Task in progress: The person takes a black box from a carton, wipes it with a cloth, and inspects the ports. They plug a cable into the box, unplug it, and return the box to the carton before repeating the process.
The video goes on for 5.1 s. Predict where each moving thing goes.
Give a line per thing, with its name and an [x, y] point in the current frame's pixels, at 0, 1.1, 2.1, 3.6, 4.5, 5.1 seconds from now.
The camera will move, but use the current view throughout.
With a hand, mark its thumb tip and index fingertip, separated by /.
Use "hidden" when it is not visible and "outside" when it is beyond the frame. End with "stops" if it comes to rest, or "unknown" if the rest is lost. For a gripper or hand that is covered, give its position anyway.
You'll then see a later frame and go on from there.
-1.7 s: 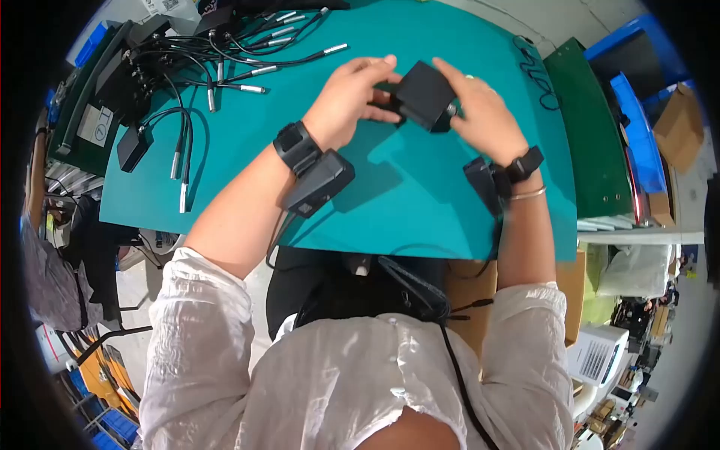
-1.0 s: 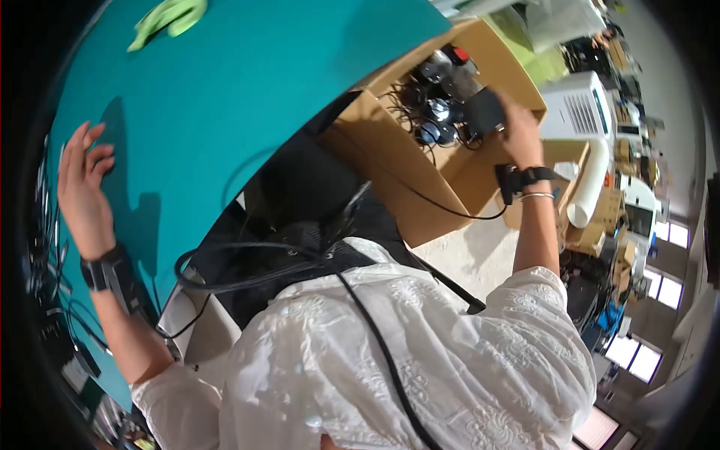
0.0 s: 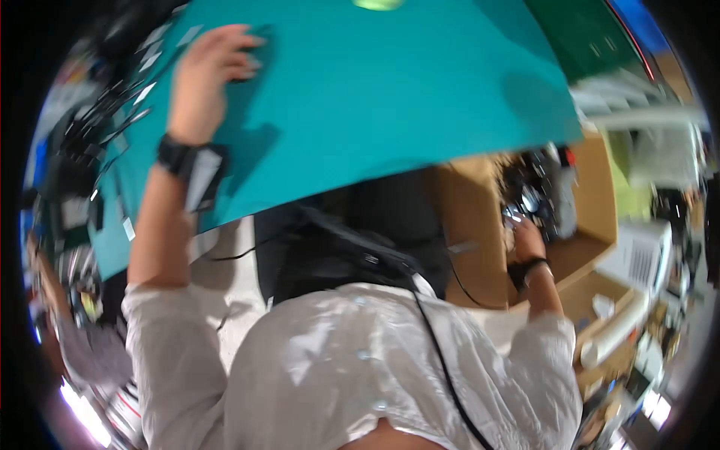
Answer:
black box with cable: hidden [49, 206] [231, 46] [203, 45] [199, 51] [187, 56]
light green cloth: [378, 3] [378, 3] [378, 3] outside outside outside
left hand: [230, 38]/[245, 31] [65, 193]/[37, 197] [203, 26]/[225, 24] [162, 38]/[224, 10] [162, 29]/[229, 3] [146, 34]/[226, 2]
right hand: [514, 234]/[510, 219] outside outside outside outside outside

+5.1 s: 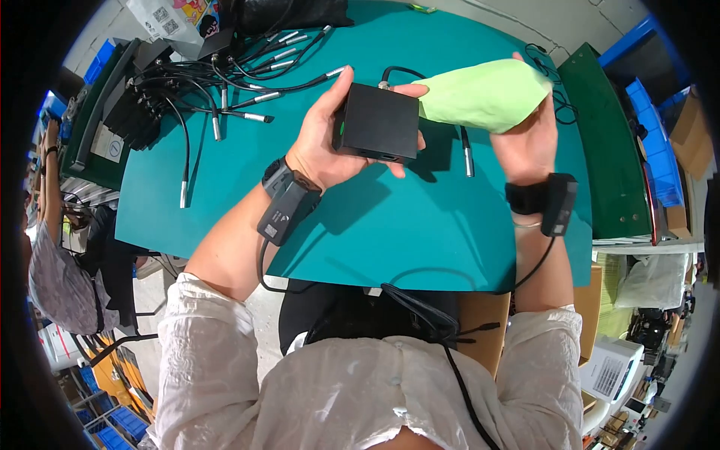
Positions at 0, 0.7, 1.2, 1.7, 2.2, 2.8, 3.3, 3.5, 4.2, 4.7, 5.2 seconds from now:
black box with cable: [377, 123] [388, 124] [375, 180] [413, 126] [378, 121] [368, 110] [365, 109] [365, 109] [376, 98] [330, 77] [339, 84]
light green cloth: [486, 96] [473, 105] [384, 126] [367, 137] [457, 170] [535, 116] [556, 135] stops
left hand: [346, 61]/[422, 92] [353, 67]/[426, 100] [368, 80]/[412, 96] [366, 89]/[420, 113] [344, 72]/[410, 102] [326, 68]/[398, 96] [324, 68]/[398, 94] [326, 68]/[397, 95] [370, 88]/[386, 80] [312, 56]/[336, 64] [328, 59]/[340, 72]
right hand: [523, 88]/[500, 66] [499, 91]/[472, 77] [374, 172]/[389, 104] [387, 181]/[368, 144] [478, 135]/[456, 126] [538, 117]/[545, 100] [454, 121]/[450, 94] [457, 128]/[452, 99] [501, 105]/[488, 76] [559, 98]/[550, 69] [578, 92]/[558, 73]

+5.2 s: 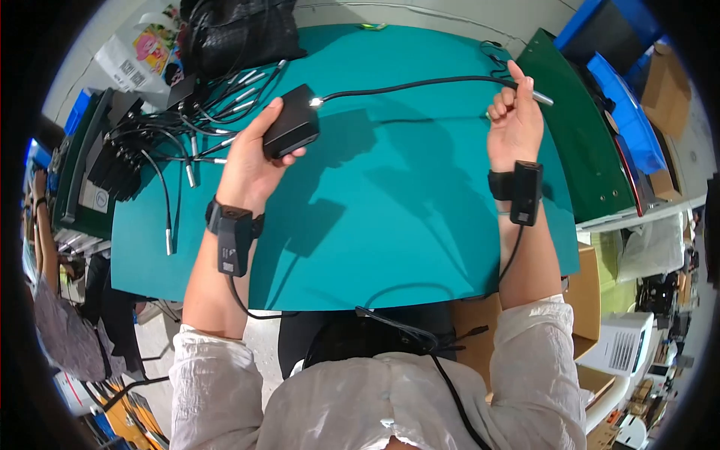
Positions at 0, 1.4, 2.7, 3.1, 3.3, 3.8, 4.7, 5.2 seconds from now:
black box with cable: [290, 121] [275, 121] [301, 104] [324, 108] [332, 114] [335, 118] [347, 141] [379, 142]
left hand: [277, 100]/[291, 109] [258, 100]/[267, 103] [304, 116]/[291, 89] [323, 132]/[316, 97] [327, 138]/[324, 104] [330, 140]/[331, 106] [346, 135]/[338, 123] [344, 133]/[360, 122]
right hand: [529, 81]/[507, 66] [410, 146]/[417, 143] [462, 84]/[452, 78] [459, 86]/[451, 77] [457, 87]/[450, 79] [452, 89]/[443, 87] [397, 142]/[380, 113] [421, 133]/[410, 114]

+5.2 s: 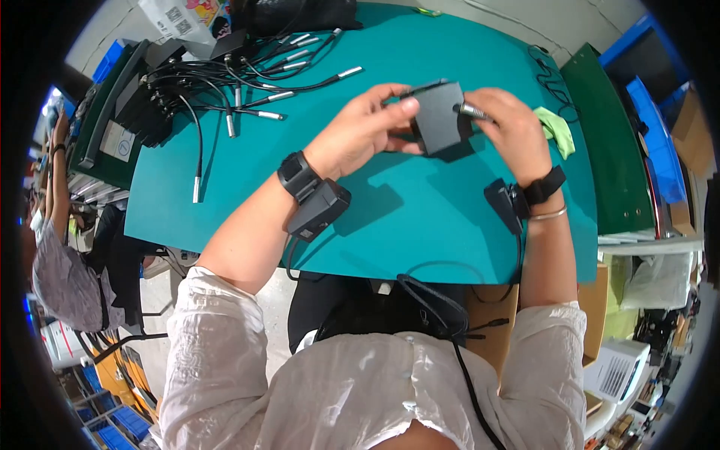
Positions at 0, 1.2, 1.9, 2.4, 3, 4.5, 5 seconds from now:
black box with cable: [438, 117] [498, 357] hidden hidden hidden hidden hidden
black box with cable: hidden hidden hidden [116, 112] [131, 100] [425, 108] [400, 99]
light green cloth: [556, 129] [556, 129] [556, 129] [556, 129] [556, 129] [556, 129] [545, 117]
left hand: [409, 101]/[420, 95] [387, 99]/[392, 94] [407, 115]/[411, 109] [172, 82]/[144, 71] [144, 110]/[124, 91] [385, 83]/[419, 76] [333, 60]/[403, 56]
right hand: [477, 117]/[470, 96] [507, 362]/[509, 354] [496, 359]/[495, 352] [605, 274]/[607, 262] [501, 210]/[495, 198] [469, 101]/[467, 71] [544, 131]/[547, 118]

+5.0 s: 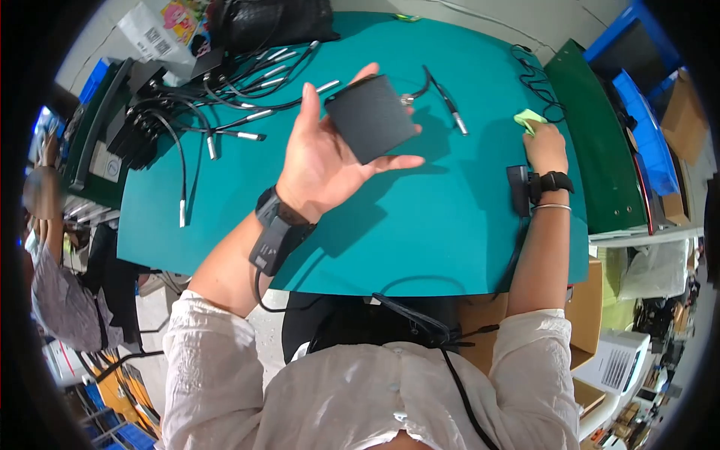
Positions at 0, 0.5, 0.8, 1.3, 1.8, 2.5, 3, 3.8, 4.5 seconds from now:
black box with cable: [371, 118] [369, 107] [399, 130] [401, 155] [402, 159] [426, 167] [415, 173] [315, 111] [316, 97]
light green cloth: [529, 119] [362, 136] [358, 126] [445, 102] [519, 141] stops
left hand: [303, 82]/[375, 70] [323, 93]/[392, 85] [337, 98]/[401, 97] [352, 96]/[416, 100] [318, 95]/[408, 104] [347, 104]/[413, 139] [382, 118]/[401, 146] [316, 89]/[325, 92] [324, 94]/[329, 77]
right hand: [528, 133]/[531, 120] [395, 184]/[370, 153] [368, 203]/[343, 152] [477, 105]/[467, 89] [448, 111]/[433, 142] [573, 97]/[557, 77] [537, 87]/[523, 78] [451, 151]/[464, 135] [543, 110]/[531, 91]

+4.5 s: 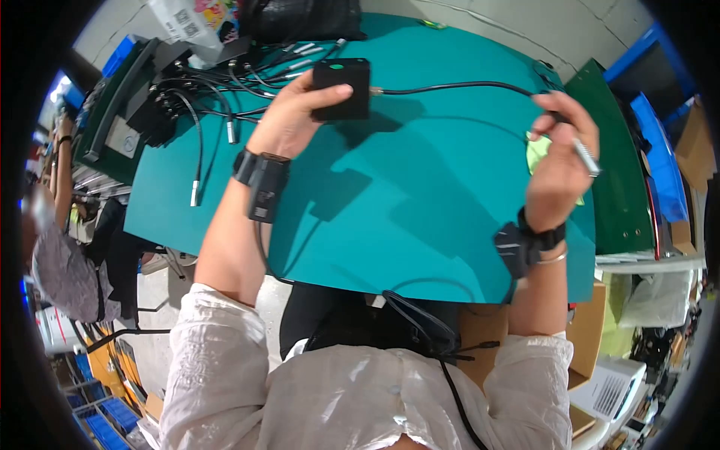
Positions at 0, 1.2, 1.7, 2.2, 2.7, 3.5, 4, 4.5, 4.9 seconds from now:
black box with cable: [341, 89] [383, 127] [384, 127] [389, 133] [388, 135] [623, 276] [514, 366] [487, 354] [483, 330]
left hand: [348, 89]/[354, 73] [374, 148]/[398, 117] [375, 146]/[398, 119] [396, 130]/[396, 118] [397, 114]/[396, 124] [403, 122]/[425, 132] [386, 118]/[397, 116] [390, 125]/[393, 116] [393, 131]/[397, 121]
right hand: [560, 122]/[550, 102] [576, 106]/[551, 105] [563, 102]/[543, 104] [500, 123]/[497, 107] [449, 170]/[445, 155] [627, 314]/[634, 304] [526, 379]/[526, 378] [501, 362]/[500, 359] [495, 343]/[496, 341]

